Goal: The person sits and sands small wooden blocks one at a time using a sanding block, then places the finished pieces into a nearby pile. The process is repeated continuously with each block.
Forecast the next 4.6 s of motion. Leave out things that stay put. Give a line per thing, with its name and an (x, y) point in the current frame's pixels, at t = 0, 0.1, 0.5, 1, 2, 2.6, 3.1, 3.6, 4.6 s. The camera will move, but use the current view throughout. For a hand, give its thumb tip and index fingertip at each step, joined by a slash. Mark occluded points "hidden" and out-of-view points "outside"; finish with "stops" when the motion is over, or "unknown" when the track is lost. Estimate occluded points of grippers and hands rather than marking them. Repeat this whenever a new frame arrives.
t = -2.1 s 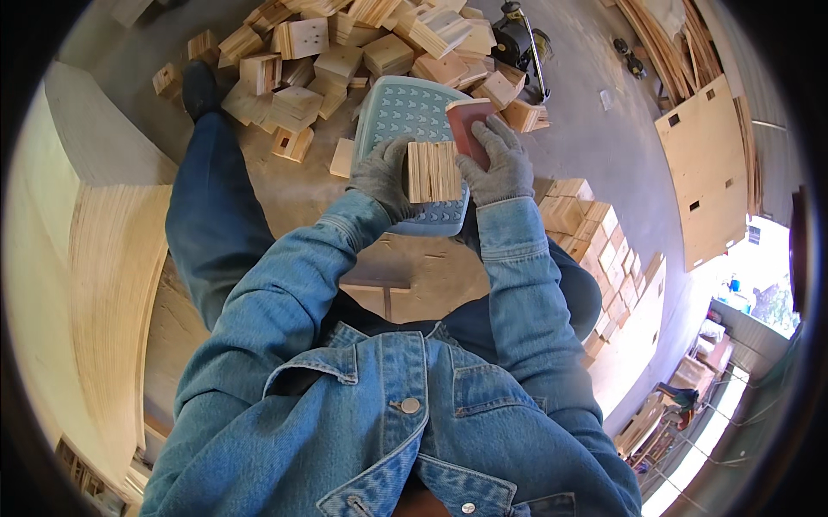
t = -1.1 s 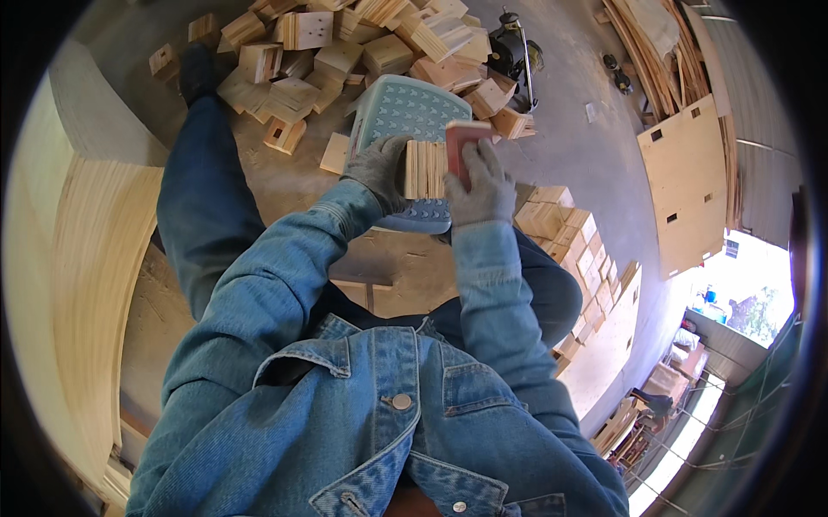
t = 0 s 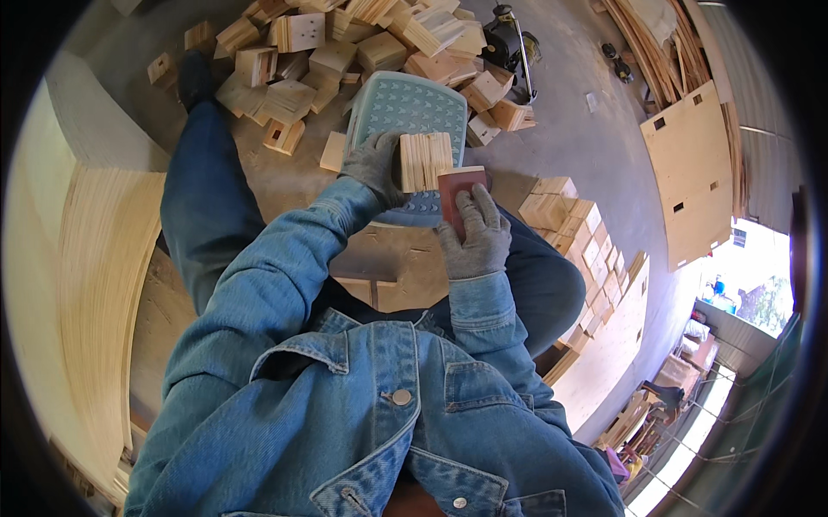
red-brown sanding block: (463, 199) (464, 188) (459, 110) (457, 176) (445, 131) (447, 201) (440, 101) (445, 198) (451, 194)
left hand: (406, 189)/(402, 135) (406, 186)/(401, 135) (413, 182)/(403, 132) (413, 189)/(405, 133) (416, 185)/(402, 133) (417, 188)/(408, 133) (425, 192)/(407, 131) (417, 194)/(405, 134) (416, 187)/(406, 134)
right hand: (446, 230)/(461, 197) (448, 215)/(462, 183) (442, 131)/(456, 102) (441, 202)/(455, 168) (432, 159)/(442, 123) (429, 231)/(438, 196) (420, 124)/(433, 93) (425, 226)/(437, 191) (433, 224)/(444, 188)

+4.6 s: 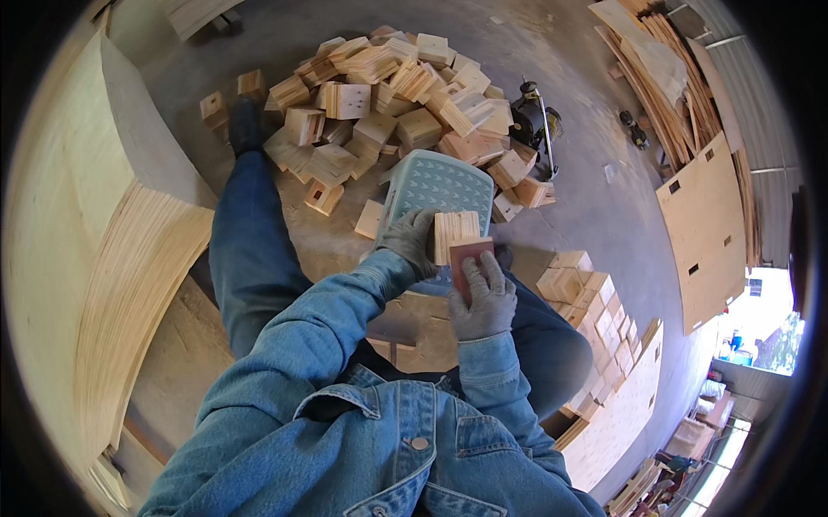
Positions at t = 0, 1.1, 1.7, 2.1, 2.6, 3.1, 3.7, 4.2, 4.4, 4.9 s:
red-brown sanding block: (472, 270) (478, 238) (484, 276) (483, 203) (476, 272) (476, 190) (463, 272) (462, 207) (457, 270) (482, 294)
right hand: (455, 296)/(467, 264) (464, 259)/(476, 228) (466, 297)/(482, 264) (469, 223)/(481, 193) (459, 298)/(471, 265) (461, 213)/(472, 183) (446, 297)/(456, 265) (446, 231)/(455, 199) (444, 299)/(451, 265) (464, 318)/(485, 289)

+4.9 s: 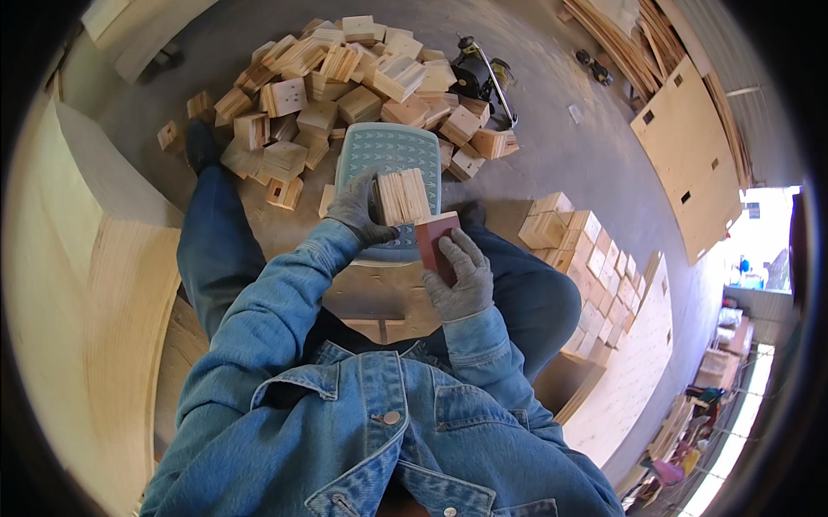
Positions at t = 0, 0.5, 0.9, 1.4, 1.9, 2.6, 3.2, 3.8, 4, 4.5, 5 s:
red-brown sanding block: (441, 248) (461, 239) (455, 239) (433, 238) (421, 184) (428, 239) (423, 174) (416, 161) (417, 153) (411, 217) (405, 198)
left hand: (393, 234)/(377, 170) (388, 217)/(376, 161) (376, 254)/(391, 207) (384, 240)/(366, 172) (404, 219)/(387, 174) stops
right hand: (429, 277)/(442, 242) (444, 262)/(470, 233) (443, 262)/(467, 231) (423, 268)/(435, 235) (414, 214)/(421, 182) (419, 273)/(426, 236) (411, 201)/(421, 167) (407, 185)/(415, 152) (405, 178)/(417, 142) (403, 242)/(408, 205) (398, 227)/(403, 191)

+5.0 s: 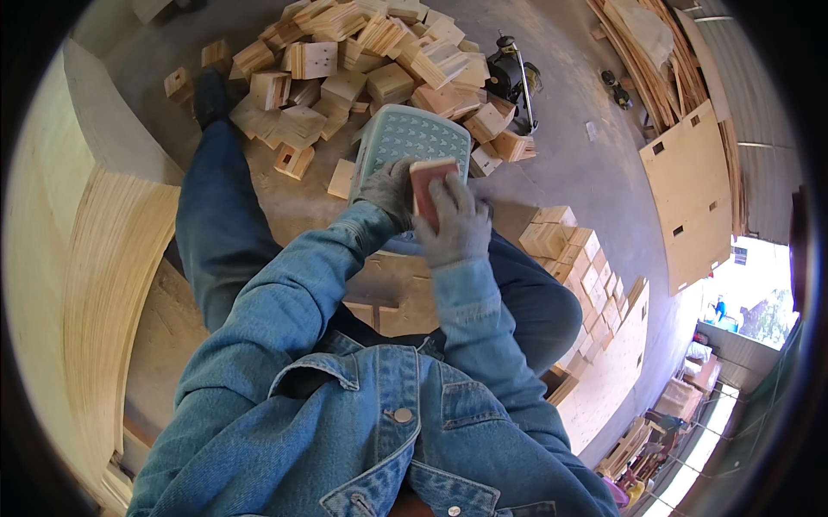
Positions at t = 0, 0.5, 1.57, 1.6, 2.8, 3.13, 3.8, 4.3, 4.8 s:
layered plywood block: (418, 194) (419, 194) (420, 193) (421, 192) (439, 187) (426, 192) (440, 188) stops
red-brown sanding block: (435, 193) (439, 159) (441, 145) (443, 150) (452, 233) (455, 170) (464, 229) (472, 162) (474, 204)
right hand: (422, 221)/(435, 184) (427, 184)/(439, 150) (427, 170)/(442, 138) (427, 173)/(442, 141) (438, 260)/(453, 225) (443, 193)/(457, 160) (446, 256)/(466, 222) (460, 171)/(477, 149) (476, 201)/(480, 181)

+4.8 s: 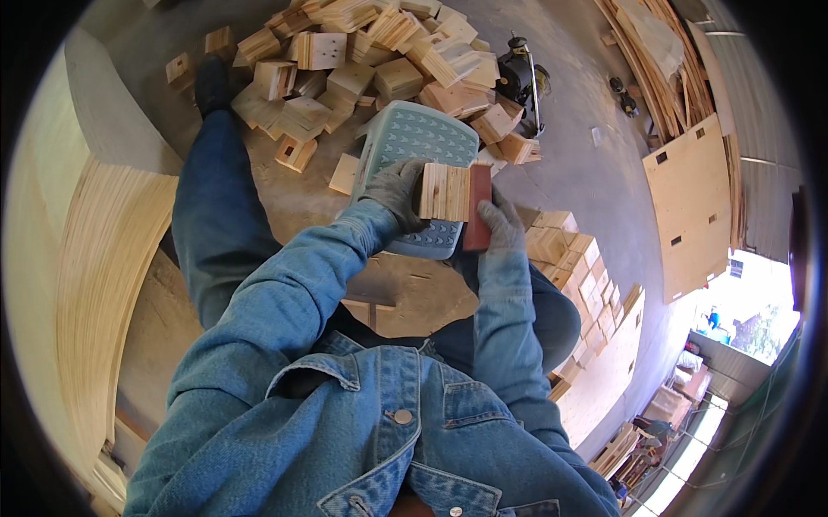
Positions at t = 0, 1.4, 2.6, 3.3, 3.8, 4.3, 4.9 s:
red-brown sanding block: (479, 207) (478, 198) (464, 224) (467, 215) (458, 150) (443, 234) (467, 147)
right hand: (481, 204)/(485, 183) (462, 216)/(486, 188) (444, 245)/(461, 214) (443, 236)/(465, 204) (440, 171)/(458, 140) (428, 264)/(440, 228) (453, 162)/(474, 138)

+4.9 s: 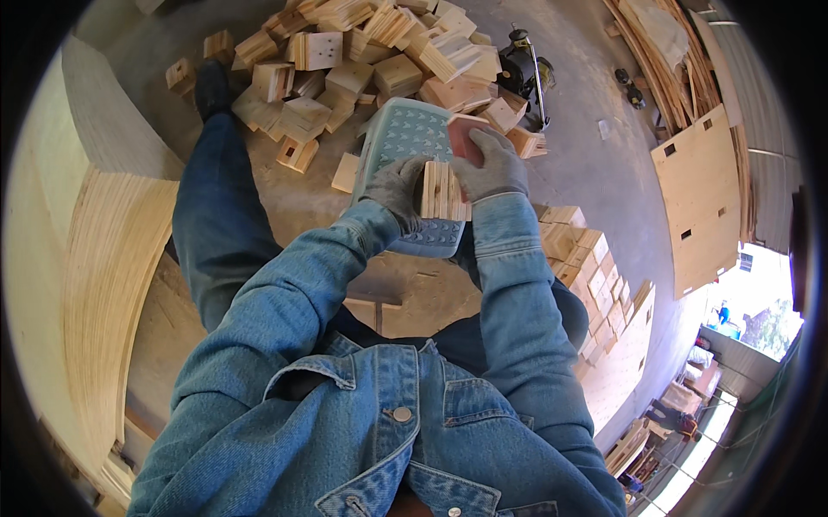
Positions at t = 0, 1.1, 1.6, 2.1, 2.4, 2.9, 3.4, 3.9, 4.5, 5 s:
layered plywood block: (445, 191) (427, 180) (440, 213) (430, 210) (434, 197) (424, 179) (427, 180) (437, 184) stops
red-brown sanding block: (470, 143) (540, 193) (532, 193) (519, 196) (514, 196) (463, 227) (466, 156) (468, 212) (477, 212) (466, 121)
left hand: (433, 214)/(427, 160) (428, 207)/(415, 150) (423, 228)/(432, 180) (430, 239)/(425, 182) (438, 232)/(430, 172) (421, 200)/(413, 157) (429, 207)/(417, 153) (423, 210)/(420, 156) (429, 213)/(422, 156) (430, 207)/(422, 155)
right hand: (456, 159)/(477, 134) (524, 216)/(549, 192) (515, 215)/(539, 193) (503, 218)/(525, 194) (501, 217)/(523, 192) (448, 259)/(463, 225) (446, 180)/(462, 149) (447, 238)/(461, 204) (454, 235)/(470, 203) (449, 144)/(461, 115)

